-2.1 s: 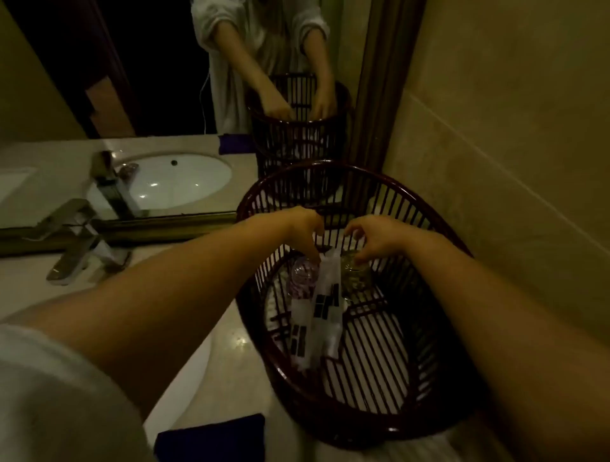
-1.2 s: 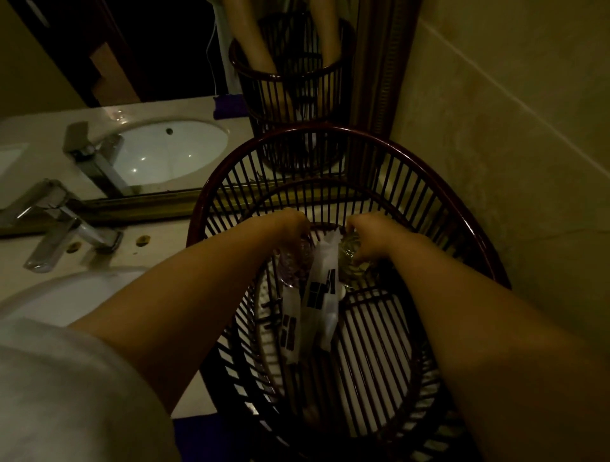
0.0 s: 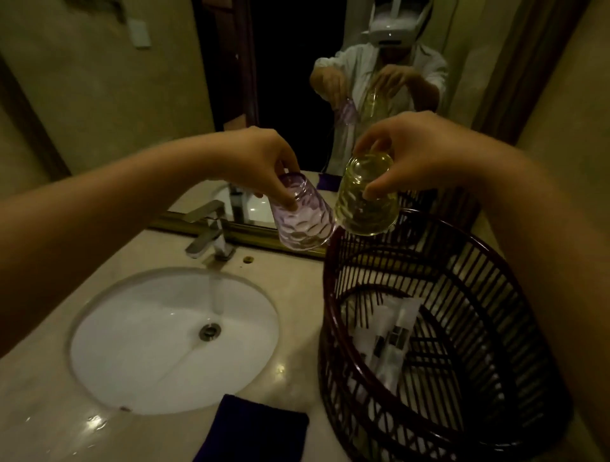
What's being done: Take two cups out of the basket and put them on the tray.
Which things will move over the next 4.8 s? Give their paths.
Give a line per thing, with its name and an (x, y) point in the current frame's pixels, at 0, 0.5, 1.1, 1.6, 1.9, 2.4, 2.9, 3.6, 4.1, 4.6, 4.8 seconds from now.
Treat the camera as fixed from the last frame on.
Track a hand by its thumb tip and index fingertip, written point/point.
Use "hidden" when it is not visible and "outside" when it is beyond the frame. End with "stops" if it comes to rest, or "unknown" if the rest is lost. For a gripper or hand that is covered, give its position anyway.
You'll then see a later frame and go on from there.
purple glass cup: (302, 212) (22, 267) outside outside outside (42, 210) (61, 215) stops
yellow-green glass cup: (367, 195) (67, 253) outside (2, 233) (27, 217) (62, 211) (74, 214) (78, 218) (83, 220) stops
left hand: (292, 206)/(295, 180) outside/(15, 225) outside outside outside (40, 206)/(40, 197) (59, 210)/(57, 201) (61, 219)/(55, 203) (60, 225)/(61, 212) (59, 224)/(60, 211) (47, 216)/(49, 205)
right hand: (356, 196)/(344, 151) (76, 253)/(79, 208) outside outside/(23, 205) (23, 219)/(48, 202) (59, 210)/(81, 197) (71, 213)/(91, 200) (73, 223)/(98, 203) (78, 230)/(98, 214) (78, 228)/(101, 213) (79, 222)/(98, 210)

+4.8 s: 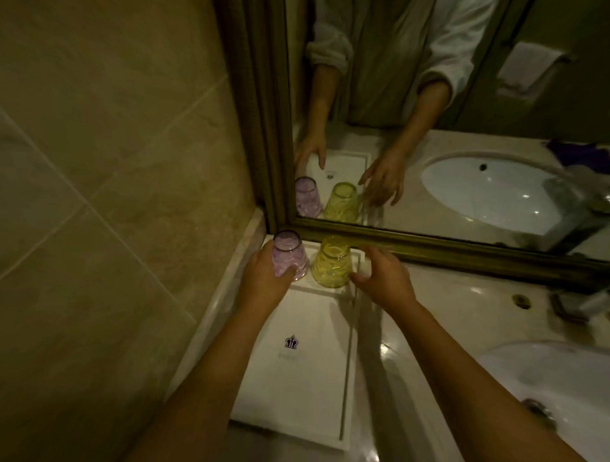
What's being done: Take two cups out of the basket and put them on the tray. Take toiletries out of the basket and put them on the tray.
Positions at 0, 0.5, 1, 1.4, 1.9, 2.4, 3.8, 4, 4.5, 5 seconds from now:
left hand: (294, 266)/(279, 242) (374, 308)/(353, 267) outside unknown
right hand: (349, 273)/(361, 247) (432, 308)/(446, 294) outside unknown

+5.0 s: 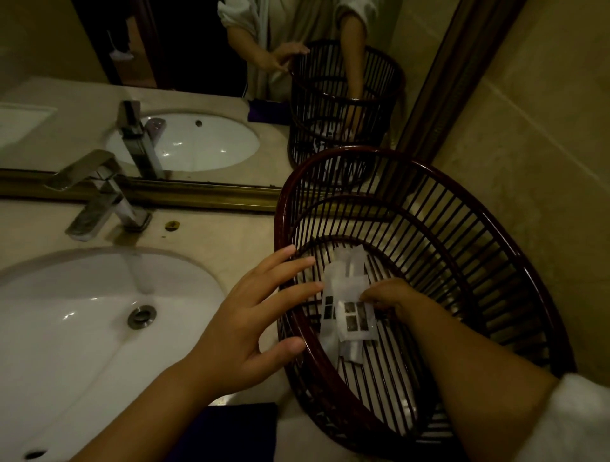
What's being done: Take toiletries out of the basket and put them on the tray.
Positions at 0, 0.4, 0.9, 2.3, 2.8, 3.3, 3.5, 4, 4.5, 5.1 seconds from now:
small round white soap: hidden hidden (358, 306) (358, 306) (356, 304) (338, 287) (332, 290) (334, 283) (374, 226) (148, 282)
short frosted sachet with black label: (356, 311) (364, 283) (339, 233) (212, 251) (217, 272) (218, 281) (213, 284) (209, 286) (211, 284) (143, 341)
long frosted comb packet: hidden hidden hidden hidden hidden hidden hidden (341, 314) (375, 258) (226, 301)
long frosted toothbrush packet: (329, 309) (329, 309) (329, 309) (329, 309) (329, 309) (329, 309) (329, 309) (328, 308) (357, 251) (162, 324)
long frosted toothbrush packet: (354, 304) (359, 279) hidden (198, 235) (203, 247) (200, 256) (192, 260) (184, 265) (168, 304) (36, 395)
left hand: (310, 324)/(320, 275) (310, 326)/(322, 275) (309, 222)/(316, 208) (191, 241)/(199, 233) (197, 263)/(206, 259) (199, 271)/(206, 266) (193, 275)/(201, 270) (190, 275)/(198, 272) (188, 276)/(195, 272) (129, 332)/(148, 307)
right hand: (359, 300)/(367, 294) (363, 258)/(366, 255) (350, 214)/(339, 198) (353, 285)/(355, 280) (355, 300)/(354, 292) (335, 284)/(342, 284) (332, 287)/(339, 282) (337, 277)/(342, 273) (373, 219)/(378, 217) (170, 239)/(171, 213)

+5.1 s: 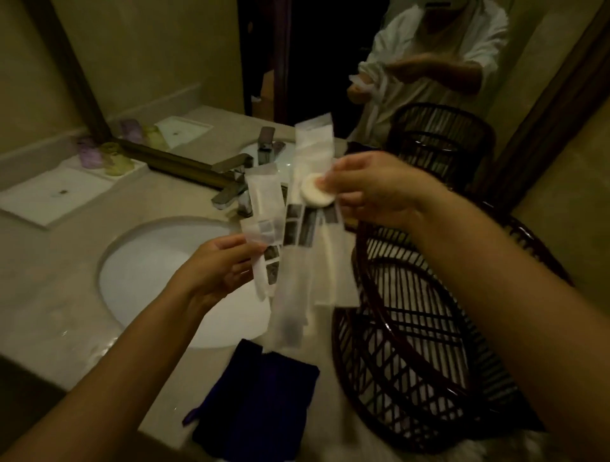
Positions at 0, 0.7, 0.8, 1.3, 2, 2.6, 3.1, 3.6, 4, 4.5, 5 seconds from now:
small round white soap: (317, 190) (110, 304) (56, 317) outside outside outside (76, 190) (94, 185) (96, 184) (95, 185) (87, 182)
short frosted sachet with black label: (266, 257) (81, 329) hidden hidden hidden outside outside (16, 210) (11, 208) outside outside
long frosted comb packet: (331, 233) (125, 337) (70, 351) outside outside outside (7, 212) (21, 220) (17, 218) (11, 218) (11, 226)
long frosted toothbrush packet: (300, 229) (98, 344) (45, 358) outside outside outside outside (8, 213) (3, 211) outside outside
long frosted toothbrush packet: (267, 219) (86, 288) (33, 302) outside outside outside outside (2, 196) outside outside outside
left hand: (263, 246)/(272, 240) (84, 324)/(96, 318) (41, 338)/(56, 326) outside outside outside outside (5, 203)/(10, 198) outside/(10, 196) outside outside
right hand: (316, 186)/(317, 176) (108, 299)/(120, 291) (63, 308)/(76, 299) outside outside outside (85, 189)/(86, 187) (101, 180)/(105, 180) (98, 182)/(107, 180) (97, 183)/(108, 179) (17, 225)/(35, 218)

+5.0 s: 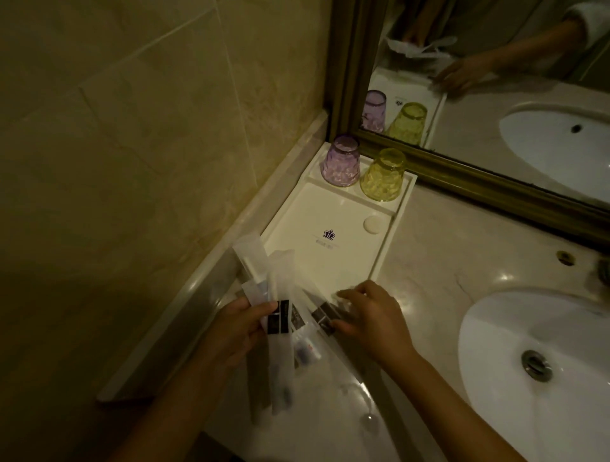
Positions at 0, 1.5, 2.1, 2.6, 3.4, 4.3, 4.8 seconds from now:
short frosted sachet with black label: (297, 321) (291, 330) (293, 327) (274, 309) (273, 325) (289, 311) (307, 306)
long frosted comb packet: (331, 326) (303, 232) (289, 224) stops
long frosted toothbrush packet: (279, 321) (274, 335) (275, 332) (297, 312) (314, 228) stops
long frosted toothbrush packet: (267, 294) (259, 303) (257, 300) (277, 289) (265, 310) (283, 295) (299, 294)
left hand: (274, 304)/(278, 291) (268, 318)/(271, 306) (269, 314)/(270, 303) (286, 308)/(289, 297) (265, 320)/(263, 308) (281, 303)/(280, 298) (293, 300)/(295, 293)
right hand: (331, 319)/(336, 297) (295, 244)/(313, 213) (284, 228)/(296, 214) (303, 313)/(309, 316) (314, 228)/(320, 232) (292, 301)/(296, 299) (317, 293)/(320, 296)

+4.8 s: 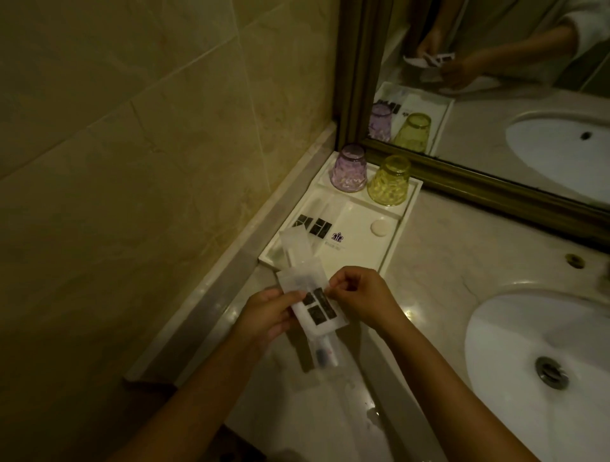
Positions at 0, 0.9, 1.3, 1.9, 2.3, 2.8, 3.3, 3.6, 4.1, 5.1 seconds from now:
short frosted sachet with black label: (315, 301) (352, 271) (352, 272) (355, 278) stops
long frosted toothbrush packet: (308, 291) (295, 291) (295, 293) (336, 269) (344, 225) (340, 236) (338, 237) (332, 235) (333, 235) (333, 269)
left hand: (303, 295)/(304, 290) (293, 297)/(295, 292) (291, 299)/(293, 294) (319, 300)/(321, 292) (324, 269)/(320, 262) (319, 270)/(315, 254) (330, 293)/(327, 264) (324, 291)/(321, 255) (320, 297)/(321, 259) (405, 368)/(392, 324)
right hand: (325, 288)/(327, 291) (366, 268)/(375, 267) (350, 286)/(354, 267) (340, 252)/(339, 253) (342, 218)/(356, 216) (346, 228)/(369, 200) (335, 250)/(341, 224) (328, 246)/(333, 218) (330, 246)/(335, 218) (453, 384)/(474, 361)

